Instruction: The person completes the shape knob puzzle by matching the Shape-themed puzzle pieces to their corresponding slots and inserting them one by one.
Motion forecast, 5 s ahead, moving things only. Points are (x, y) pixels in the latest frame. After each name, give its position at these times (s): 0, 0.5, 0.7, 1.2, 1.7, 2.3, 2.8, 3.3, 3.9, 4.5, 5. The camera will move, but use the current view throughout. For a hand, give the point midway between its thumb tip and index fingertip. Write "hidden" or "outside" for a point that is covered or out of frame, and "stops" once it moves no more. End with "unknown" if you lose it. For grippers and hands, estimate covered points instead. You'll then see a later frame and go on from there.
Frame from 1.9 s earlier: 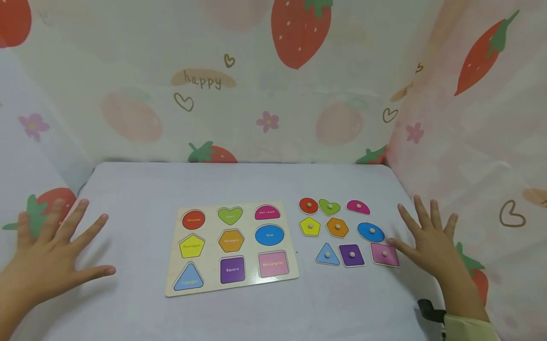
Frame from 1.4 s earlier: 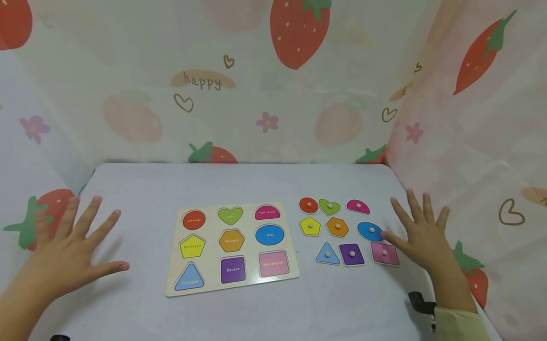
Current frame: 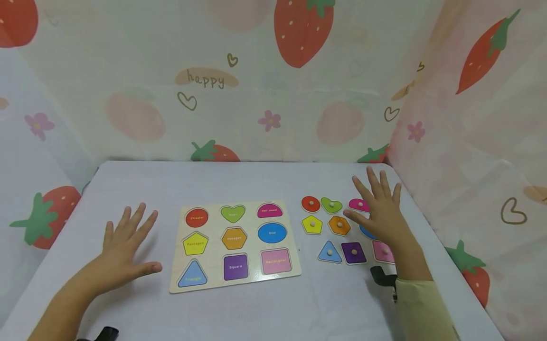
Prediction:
red circle puzzle piece: (310, 204) (310, 204) (310, 204) (310, 204) (310, 204) (310, 204) (311, 203) (310, 203) (309, 199) (292, 195) (268, 197)
left hand: (167, 235) (183, 234) (185, 237) (187, 248) (186, 254) (185, 259) stops
right hand: (340, 194) (324, 185) (318, 184) (316, 185) (309, 189) (305, 195) (303, 198) (304, 200) (303, 196) (288, 193) (267, 194)

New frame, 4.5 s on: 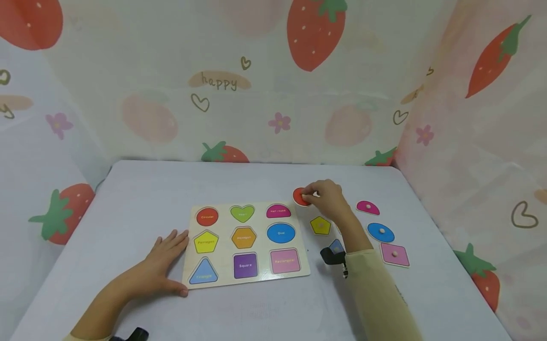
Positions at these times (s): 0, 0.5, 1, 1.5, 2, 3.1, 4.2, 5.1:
red circle puzzle piece: (302, 196) (278, 198) (259, 198) (238, 199) (222, 202) (204, 214) stops
right hand: (297, 194) (276, 195) (257, 196) (238, 196) (223, 199) (206, 208) stops

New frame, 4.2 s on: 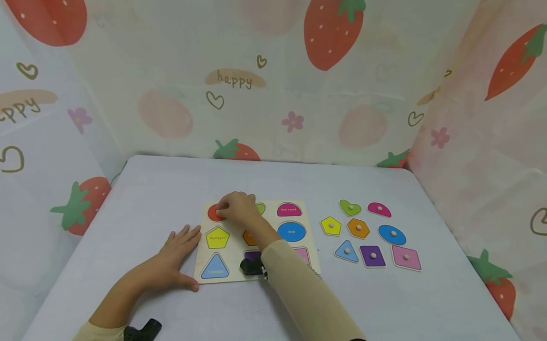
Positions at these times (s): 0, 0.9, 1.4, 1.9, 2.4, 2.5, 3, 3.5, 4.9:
right hand: (218, 208) (219, 208) (222, 209) (234, 207) (248, 210) (250, 210) (272, 200) (316, 180) (341, 200)

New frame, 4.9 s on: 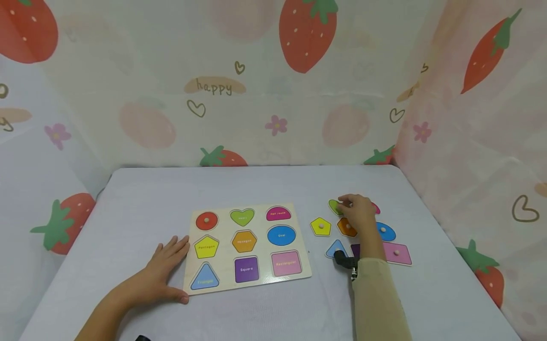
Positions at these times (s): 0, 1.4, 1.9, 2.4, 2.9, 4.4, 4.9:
green heart puzzle piece: (339, 207) (339, 202) (332, 189) (309, 190) (284, 189) (240, 208) (240, 215)
right hand: (330, 200) (332, 197) (327, 187) (306, 188) (282, 187) (241, 204) (240, 210)

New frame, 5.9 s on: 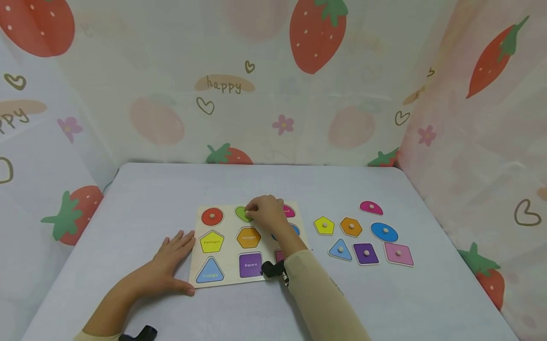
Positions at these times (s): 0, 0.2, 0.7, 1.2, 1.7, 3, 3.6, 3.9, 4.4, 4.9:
right hand: (245, 209) (245, 209) (245, 209) (246, 210) (250, 212) (312, 188) (354, 180) (364, 184) (363, 195) (361, 202)

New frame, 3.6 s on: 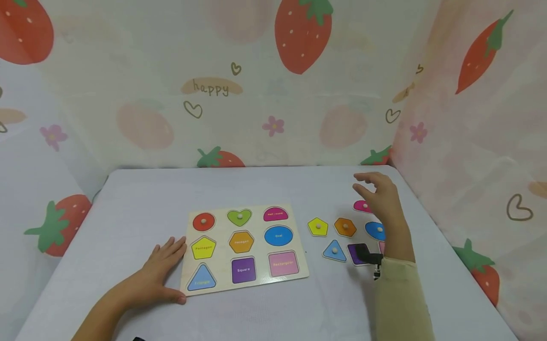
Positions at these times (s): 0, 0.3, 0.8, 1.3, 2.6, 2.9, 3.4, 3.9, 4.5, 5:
magenta semicircle puzzle piece: (363, 207) (363, 207) (363, 207) (364, 205) (361, 190) (354, 186) (328, 186) (299, 196) (280, 201) (273, 212)
right hand: (346, 180) (356, 183) (356, 195) (355, 202) (352, 187) (346, 183) (322, 184) (294, 193) (276, 197) (271, 206)

